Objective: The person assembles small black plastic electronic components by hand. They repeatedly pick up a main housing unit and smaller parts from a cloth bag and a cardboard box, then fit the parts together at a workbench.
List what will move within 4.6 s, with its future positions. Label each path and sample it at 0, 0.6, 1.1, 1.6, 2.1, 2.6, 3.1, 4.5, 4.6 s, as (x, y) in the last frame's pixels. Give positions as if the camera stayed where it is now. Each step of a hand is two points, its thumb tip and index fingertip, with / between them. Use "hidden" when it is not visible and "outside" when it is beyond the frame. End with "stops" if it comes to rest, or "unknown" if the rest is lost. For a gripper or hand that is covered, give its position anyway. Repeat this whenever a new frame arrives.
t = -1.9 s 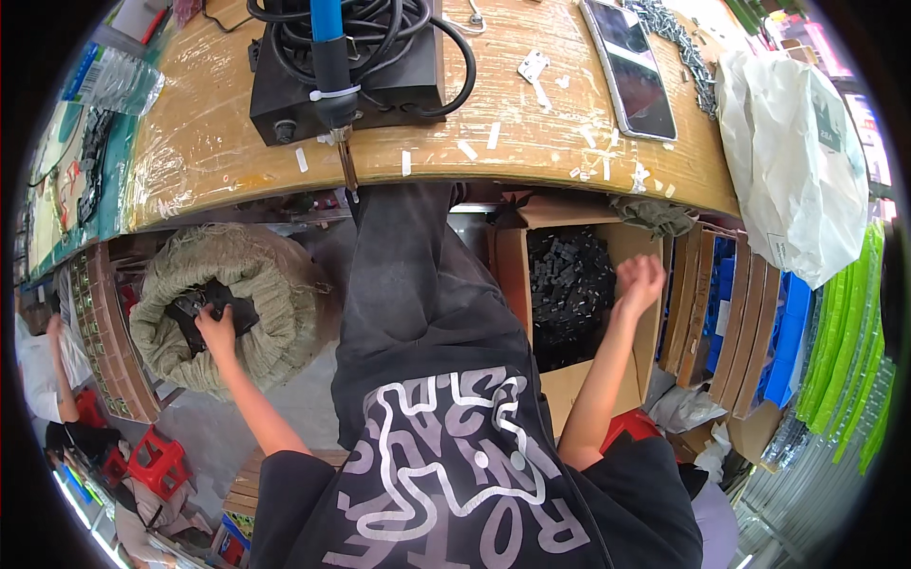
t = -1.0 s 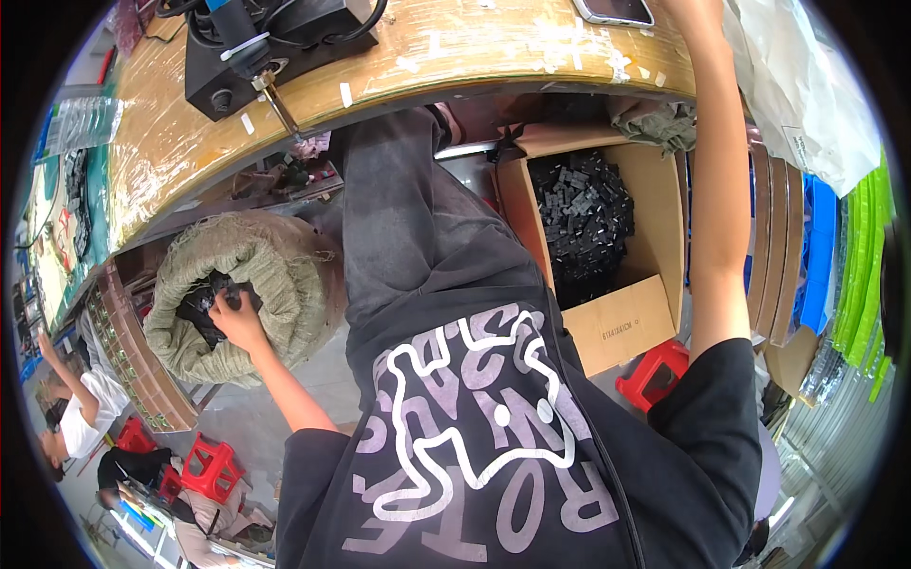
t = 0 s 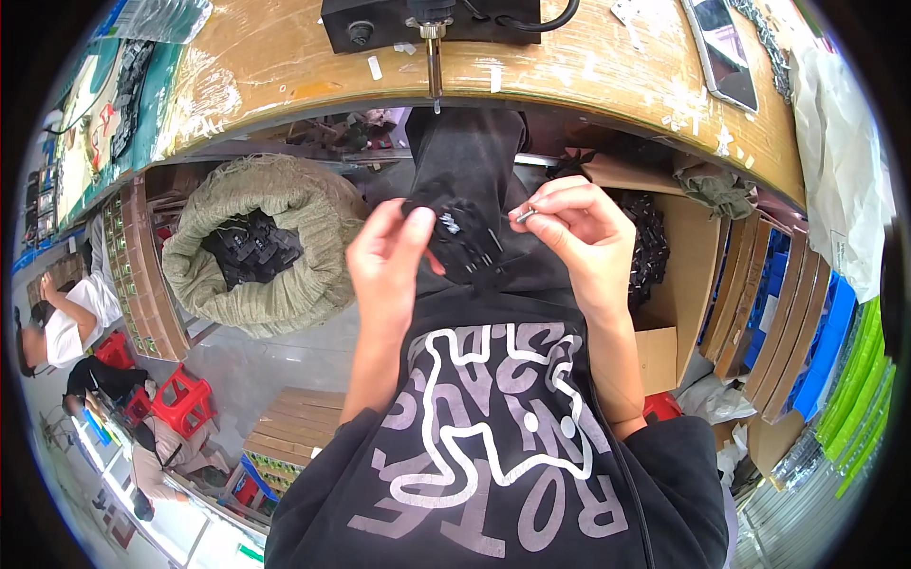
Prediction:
black plastic housing: (455, 239) (495, 274) (500, 260) (473, 296) (459, 283) (453, 210) (453, 207) stops
small silver screw: (524, 216) (518, 233) (517, 246) (514, 251) hidden hidden hidden hidden hidden
left hand: (421, 212)/(427, 207) (514, 256)/(502, 240) (516, 268)/(504, 244) (497, 250)/(496, 254) (466, 227)/(492, 222) (435, 152)/(436, 138) (432, 143)/(433, 130) (425, 133)/(426, 113) (425, 132)/(426, 113)
right hand: (535, 225)/(539, 206) (529, 245)/(536, 231) (531, 247)/(535, 236) (526, 255)/(523, 241) (512, 216)/(502, 200) (484, 259)/(478, 227) (484, 251)/(474, 218) (481, 236)/(472, 210) (481, 235)/(472, 209)

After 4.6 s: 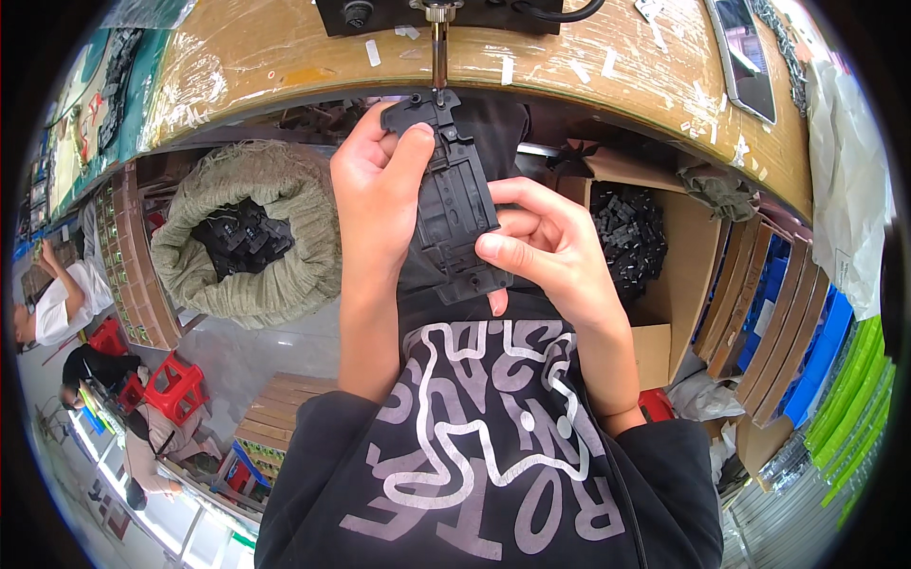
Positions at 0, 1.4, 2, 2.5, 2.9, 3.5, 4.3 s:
black plastic housing: (451, 199) (621, 208) hidden hidden hidden hidden hidden
black plastic housing: hidden hidden hidden hidden (259, 226) (344, 213) (488, 298)
small silver screw: hidden hidden hidden hidden (811, 136) (654, 186) (535, 260)
left hand: (425, 122)/(426, 101) (271, 174)/(278, 170) (282, 225)/(258, 218) (283, 229)/(264, 213) (282, 231)/(257, 231) (323, 215)/(344, 184) (495, 316)/(529, 280)
right hand: (483, 238)/(474, 208) (608, 215)/(621, 211) (803, 146)/(810, 142) (788, 85)/(786, 75) (806, 142)/(806, 131) (650, 197)/(660, 177) (552, 261)/(553, 250)

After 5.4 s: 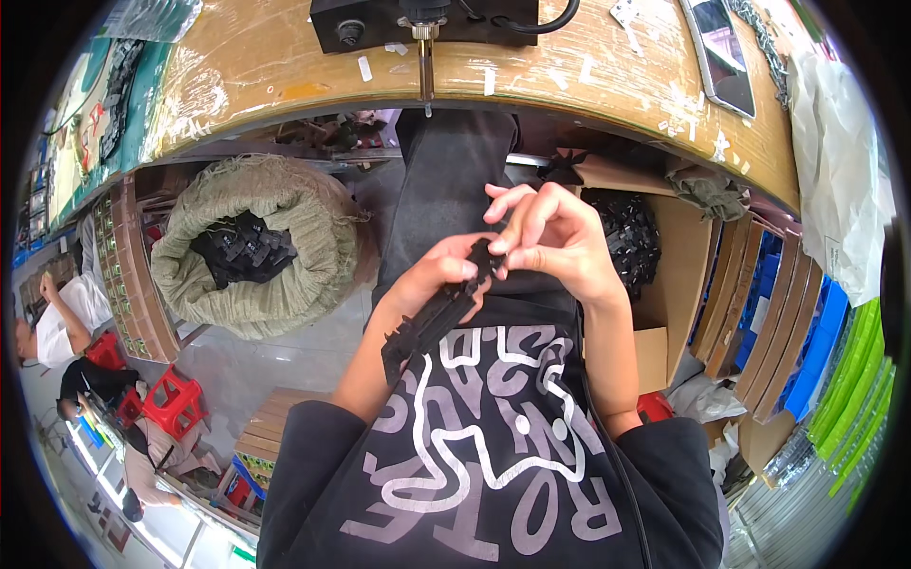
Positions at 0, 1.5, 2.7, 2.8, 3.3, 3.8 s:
black plastic housing: (441, 310) (441, 212) (438, 202) (438, 204) (438, 210) (457, 202)
left hand: (456, 267)/(496, 261) (423, 147)/(425, 121) (415, 138)/(427, 117) (417, 136)/(425, 116) (418, 144)/(425, 125) (433, 156)/(425, 146)
right hand: (510, 258)/(529, 236) (481, 248)/(479, 210) (476, 235)/(475, 200) (475, 235)/(475, 200) (477, 243)/(476, 208) (500, 231)/(501, 203)

